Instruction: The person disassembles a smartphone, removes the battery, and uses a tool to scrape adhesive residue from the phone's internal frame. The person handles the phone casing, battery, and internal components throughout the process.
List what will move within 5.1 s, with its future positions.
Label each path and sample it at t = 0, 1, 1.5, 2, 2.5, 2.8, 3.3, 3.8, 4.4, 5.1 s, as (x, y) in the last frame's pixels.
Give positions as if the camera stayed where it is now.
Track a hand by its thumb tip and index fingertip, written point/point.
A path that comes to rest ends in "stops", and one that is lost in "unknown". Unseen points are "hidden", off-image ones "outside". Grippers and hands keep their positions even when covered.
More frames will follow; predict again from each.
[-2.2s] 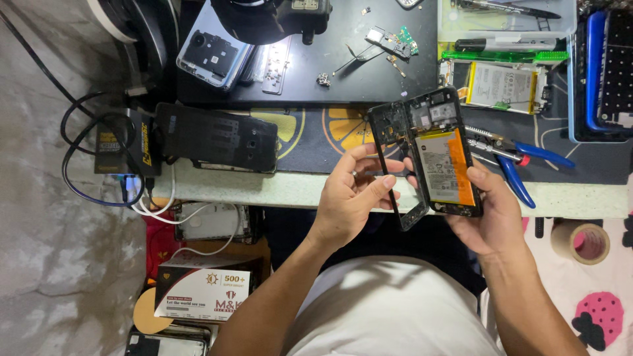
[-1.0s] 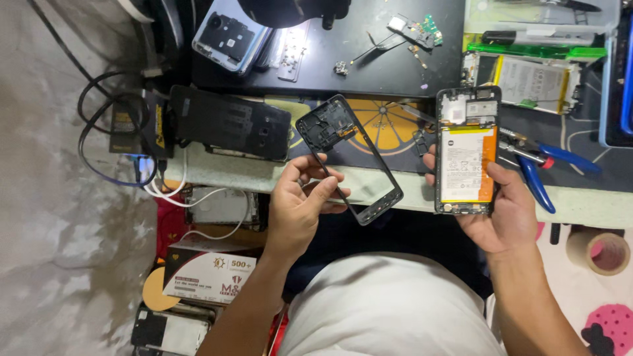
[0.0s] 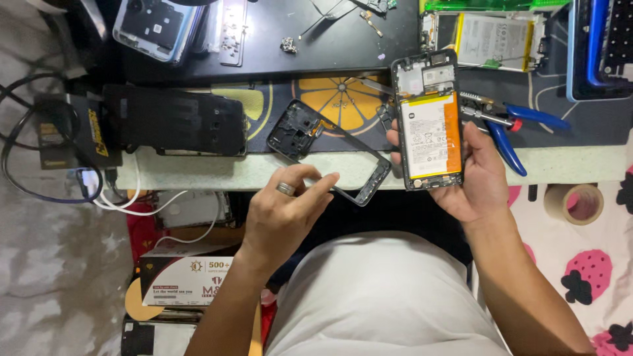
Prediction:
opened phone with orange-tabbed battery: (428, 121) (426, 119) (431, 116) (445, 118) (437, 119) (421, 131) (336, 168) (331, 159) (336, 159) (335, 155)
left hand: (328, 197)/(332, 178) (343, 190)/(339, 183) (343, 188)/(339, 182) (343, 191)/(338, 184) (341, 191)/(335, 184) (330, 193)/(324, 185) (324, 197)/(300, 127) (324, 194)/(295, 125) (329, 191)/(295, 125) (330, 188)/(295, 125)
right hand: (471, 119)/(418, 106) (509, 122)/(413, 115) (527, 127)/(421, 116) (538, 135)/(426, 113) (518, 136)/(426, 113) (435, 144)/(416, 123) (353, 170)/(342, 140) (357, 185)/(365, 130) (453, 138)/(457, 129) (448, 134)/(452, 130)

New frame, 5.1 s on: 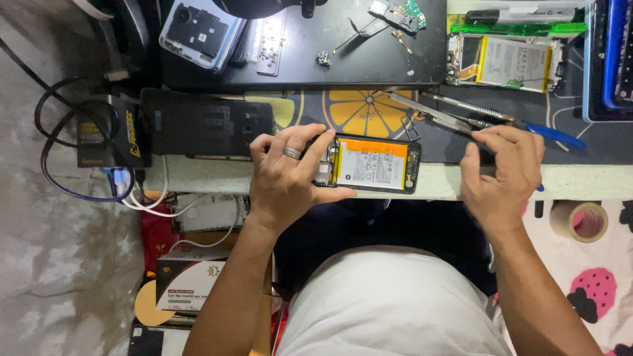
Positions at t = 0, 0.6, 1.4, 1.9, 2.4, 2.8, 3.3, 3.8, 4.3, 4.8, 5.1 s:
small metal phone component: (323, 59) (323, 59) (323, 59) (323, 59) (323, 59) (323, 59) (339, 66) (354, 73) (400, 105) (387, 107) (363, 116)
left hand: (358, 195)/(328, 133) (357, 195)/(330, 136) (390, 257)/(377, 208) (388, 179)/(386, 168) (389, 175)/(383, 157) (419, 251)/(427, 222) (404, 290)/(425, 258) (323, 163)/(317, 153) (318, 153)/(315, 146) (313, 150)/(308, 144) (312, 149)/(306, 143)
right hand: (473, 148)/(478, 144) (459, 151)/(462, 141) (461, 150)/(466, 143) (463, 152)/(467, 144) (463, 154)/(470, 146) (419, 141)/(421, 128) (318, 69)/(310, 55) (352, 79)/(349, 63) (405, 111)/(406, 98) (395, 114)/(396, 107) (369, 119)/(368, 110)

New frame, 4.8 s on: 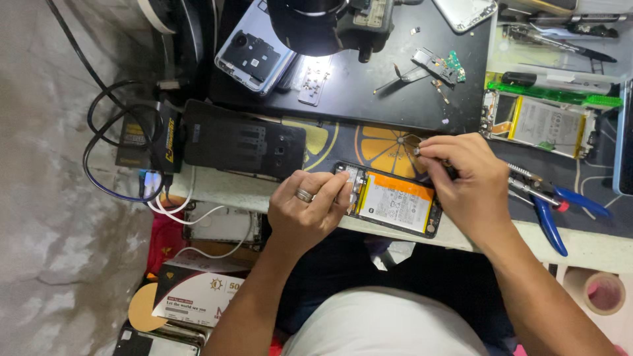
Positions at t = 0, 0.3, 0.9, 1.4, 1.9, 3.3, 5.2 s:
opened phone with orange-tabbed battery: (388, 200) (385, 199) (385, 198) (388, 194) (377, 199) (406, 86) (376, 57)
small metal phone component: (417, 150) (395, 155) (378, 117) (354, 73) (353, 78) (353, 78) hidden
left hand: (347, 181)/(343, 175) (345, 180)/(342, 174) (343, 180)/(342, 173) (339, 179)/(341, 172) (332, 182)/(337, 168) (329, 178)/(329, 167) (398, 179)/(393, 148)
right hand: (424, 158)/(427, 152) (400, 159)/(401, 151) (387, 124)/(388, 114) (366, 88)/(369, 76) (390, 243)/(399, 193) (403, 121)/(433, 99) unknown

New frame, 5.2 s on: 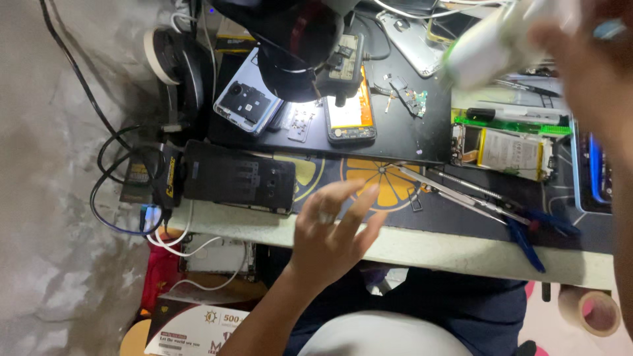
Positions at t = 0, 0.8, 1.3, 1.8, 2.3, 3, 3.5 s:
clear labelled jar: hidden (395, 296) (387, 308) (363, 214) (357, 209) (368, 217) (419, 252)
white jar lid: hidden (428, 286) (464, 252) (445, 224) (445, 224) (455, 227) (456, 236)
left hand: (382, 211)/(372, 185) (386, 333)/(407, 285) (379, 340)/(408, 293) (386, 243)/(357, 190) (377, 230)/(352, 186) (387, 246)/(366, 191) (426, 293)/(416, 221)

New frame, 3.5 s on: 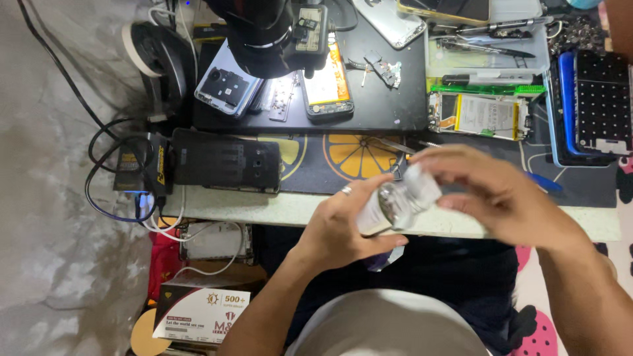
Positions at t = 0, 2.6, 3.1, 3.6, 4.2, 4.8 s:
small black SIM tray: (399, 172) (399, 172) (394, 110) (390, 46) hidden hidden
left hand: (399, 244)/(385, 177) (346, 166)/(341, 149) (344, 165)/(340, 153) (346, 168)/(343, 156) (347, 167)/(344, 156) (354, 167)/(353, 158)
right hand: (440, 205)/(419, 170) (430, 39)/(438, 27) (391, 188)/(387, 175) (369, 42)/(367, 42) (373, 53)/(377, 33) (486, 138)/(497, 98)

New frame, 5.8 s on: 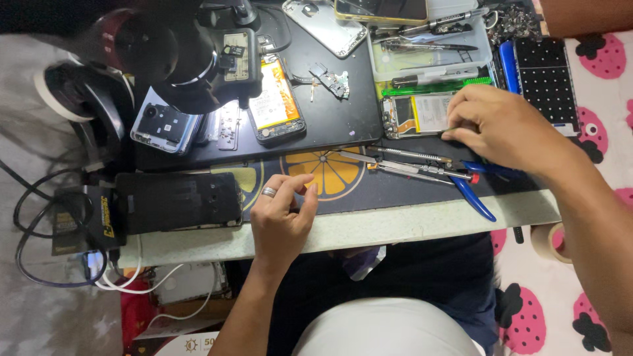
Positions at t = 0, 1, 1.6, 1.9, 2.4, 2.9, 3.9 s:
white battery with yellow edges: (438, 113) (485, 77) (331, 175) (347, 175) (347, 189) (346, 190) (360, 136)
left hand: (312, 186)/(309, 179) (312, 186)/(309, 177) (313, 193)/(320, 171) (340, 206)/(310, 162) (340, 194)/(339, 182) (340, 193)/(334, 184) (342, 192)/(323, 163)
right hand: (447, 138)/(455, 127) (495, 57)/(501, 56) (357, 155)/(386, 128) (360, 177)/(361, 138) (354, 186)/(354, 164) (353, 187)/(354, 165) (371, 141)/(389, 104)

